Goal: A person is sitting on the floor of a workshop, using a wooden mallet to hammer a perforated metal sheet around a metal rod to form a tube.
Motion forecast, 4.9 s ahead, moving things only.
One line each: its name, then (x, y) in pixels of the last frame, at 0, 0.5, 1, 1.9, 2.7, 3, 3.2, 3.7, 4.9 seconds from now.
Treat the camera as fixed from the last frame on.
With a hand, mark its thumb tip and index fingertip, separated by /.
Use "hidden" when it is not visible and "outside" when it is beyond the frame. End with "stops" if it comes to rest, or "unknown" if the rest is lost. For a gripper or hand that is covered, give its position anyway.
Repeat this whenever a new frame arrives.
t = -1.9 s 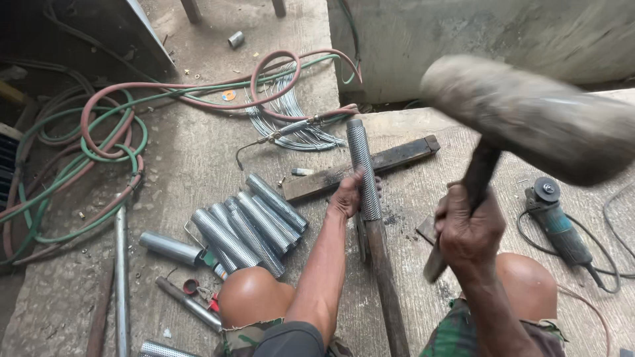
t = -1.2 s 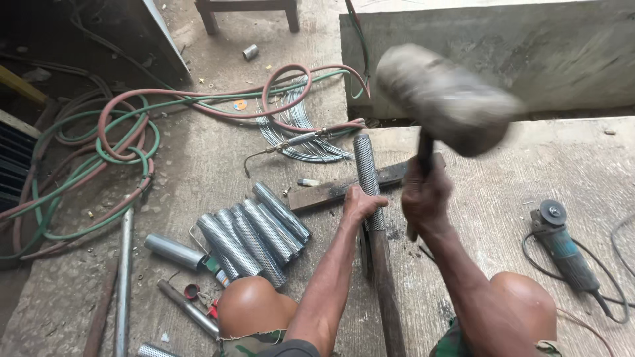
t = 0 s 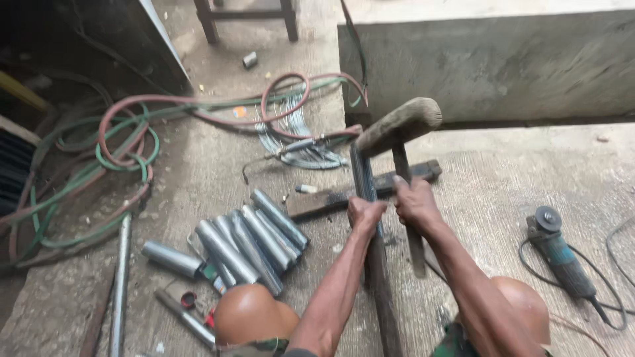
wooden mallet: (397, 131) (395, 139) (395, 152) (399, 179) (434, 167) (399, 203) (411, 184) (386, 146) (399, 161)
perforated metal tube: (365, 186) (365, 185) (366, 187) (362, 173) (363, 180) (363, 174) (364, 174) (365, 185) (363, 195)
left hand: (393, 213)/(377, 210) (384, 213)/(377, 208) (385, 212)/(378, 206) (362, 208)/(364, 193) (364, 209)/(365, 199) (365, 207)/(367, 198) (363, 201)/(363, 190) (384, 213)/(364, 203) (351, 189)/(362, 199)
right hand: (394, 181)/(395, 191) (393, 196)/(394, 209) (401, 206)/(400, 214) (389, 242)/(398, 249) (421, 228)/(415, 236) (392, 261)/(398, 266) (404, 246)/(406, 252) (394, 195)/(397, 202) (400, 213)/(398, 225)

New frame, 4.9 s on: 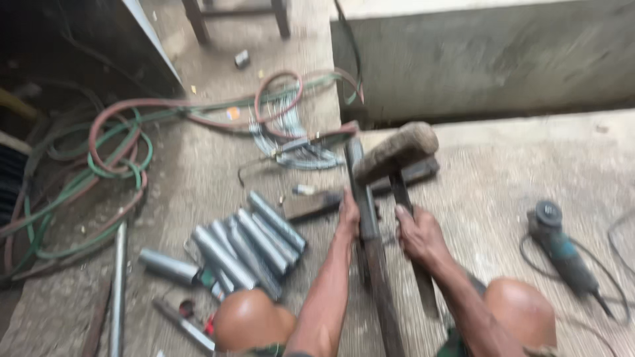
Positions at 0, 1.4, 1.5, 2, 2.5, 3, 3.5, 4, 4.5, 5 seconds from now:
wooden mallet: (395, 156) (402, 184) (425, 184) (396, 215) (482, 218) (482, 194) (496, 146) (416, 148) (394, 149) (465, 96)
left hand: (348, 184)/(360, 194) (349, 179)/(358, 195) (348, 180)/(360, 194) (354, 178)/(360, 189) (359, 182)/(360, 183) (355, 188)/(367, 188) (364, 173)/(357, 190) (350, 186)/(369, 200) (350, 188)/(368, 201) (381, 207)/(364, 200)
right hand: (397, 209)/(396, 221) (409, 246)/(408, 250) (418, 250)/(413, 252) (396, 275)/(402, 283) (432, 263)/(428, 256) (428, 244)/(425, 245) (446, 214)/(437, 217) (411, 205)/(403, 219) (393, 205)/(397, 215) (424, 164)/(417, 176)

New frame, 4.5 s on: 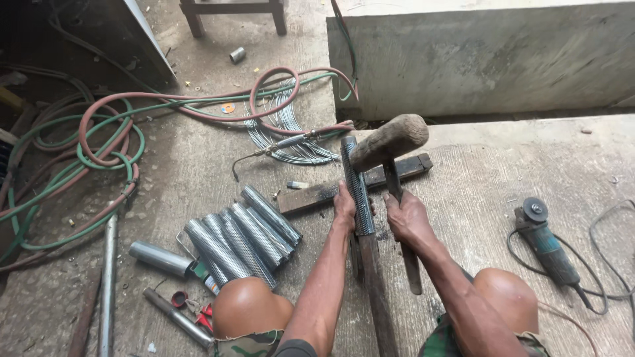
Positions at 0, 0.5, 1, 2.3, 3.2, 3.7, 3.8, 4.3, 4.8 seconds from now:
wooden mallet: (387, 145) (455, 92) (437, 84) (384, 120) (432, 99) (435, 122) (463, 141) (467, 167) (456, 194)
left hand: (343, 183)/(360, 196) (373, 202)/(356, 195) (375, 195)/(364, 192) (370, 194)/(349, 189) (340, 178)/(363, 190) (337, 178)/(362, 194) (336, 179)/(363, 195) (340, 181)/(368, 195) (345, 179)/(364, 194)
right hand: (385, 199)/(388, 209) (415, 157)/(409, 170) (413, 151)/(406, 169) (386, 169)/(389, 176) (409, 163)/(398, 172) (413, 189)/(404, 197) (422, 201)/(411, 203) (429, 229)/(416, 231) (423, 254)/(414, 259)

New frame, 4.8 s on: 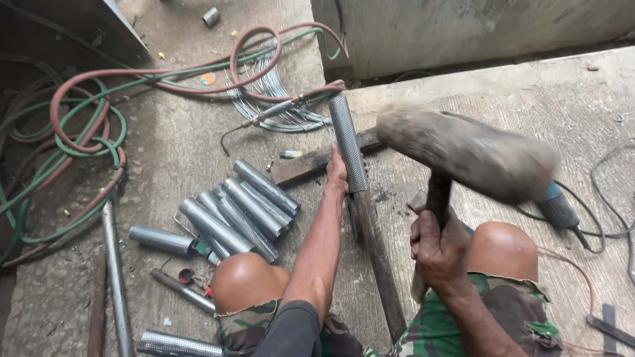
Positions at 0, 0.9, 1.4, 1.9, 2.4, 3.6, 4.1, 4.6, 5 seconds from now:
wooden mallet: (456, 155) (518, 183) (508, 193) (539, 187) (531, 169) (423, 160) (432, 156) (410, 166) (395, 151)
left hand: (340, 150)/(361, 163) (345, 150)/(365, 153) (361, 151)/(355, 149) (349, 147)/(361, 154) (341, 145)/(363, 156) (350, 152)/(353, 153) (355, 150)/(350, 150) (343, 156)/(356, 153) (348, 161)/(356, 162)
right hand: (424, 220)/(415, 225) (444, 233)/(436, 231) (439, 240)/(434, 236) (453, 239)/(445, 236) (454, 222)/(444, 218) (410, 229)/(406, 231) (418, 227)/(412, 240) (401, 227)/(400, 227) (395, 207)/(397, 212)

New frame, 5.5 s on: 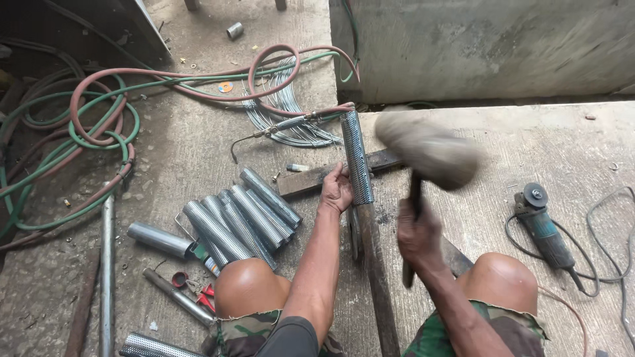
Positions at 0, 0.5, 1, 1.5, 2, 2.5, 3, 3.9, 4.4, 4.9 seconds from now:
wooden mallet: (425, 154) (480, 179) (513, 197) (494, 193) (484, 176) (480, 167) (459, 140) (451, 110) (472, 141) (452, 143)
perforated metal tube: (356, 157) (355, 156) (355, 153) (354, 149) (355, 153) (358, 154) (358, 158) (353, 133) (308, 70) (331, 84)
left hand: (343, 162)/(359, 161) (354, 167)/(359, 166) (361, 164)/(358, 166) (357, 159)/(357, 156) (351, 155)/(359, 155) (354, 165)/(365, 164) (351, 165)/(365, 164) (367, 133)/(365, 133) (307, 83)/(320, 71) (340, 104)/(345, 96)
right hand: (407, 207)/(403, 215) (428, 222)/(417, 225) (440, 240)/(432, 241) (434, 244)/(429, 240) (438, 236)/(426, 238) (438, 225)/(424, 232) (421, 193)/(412, 204) (447, 164)/(433, 181) (464, 177)/(451, 189) (451, 178)/(437, 195)

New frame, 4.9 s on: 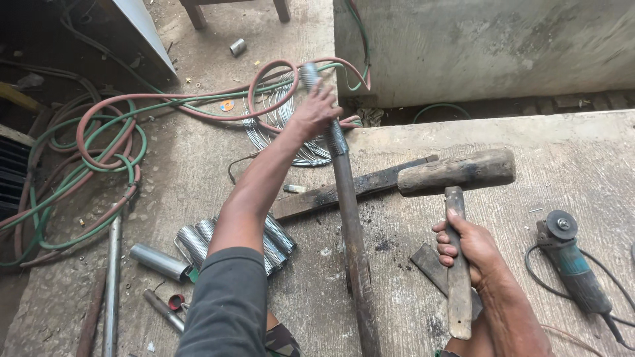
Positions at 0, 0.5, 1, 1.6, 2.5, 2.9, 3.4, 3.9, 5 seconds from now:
wooden mallet: (454, 176) (450, 168) (448, 172) (449, 153) (380, 113) (372, 142) (383, 167) (377, 175) (384, 170)
perforated metal tube: (323, 109) (344, 181) (348, 198) (347, 196) (347, 193) (347, 191) (364, 192) hidden (354, 199)
left hand: (334, 129)/(339, 121) (331, 191)/(357, 179) (354, 210)/(358, 215) (367, 229)/(349, 220) (370, 233)/(349, 220) (368, 228)/(351, 216) (385, 217)/(374, 216) unknown
right hand: (453, 216)/(437, 233) (446, 210)/(430, 230) (411, 231)/(402, 231) (400, 213)/(394, 217) (383, 183)/(379, 199) (373, 209)/(375, 220) (401, 230)/(398, 219) (382, 241)/(379, 236) (382, 230)/(385, 232)

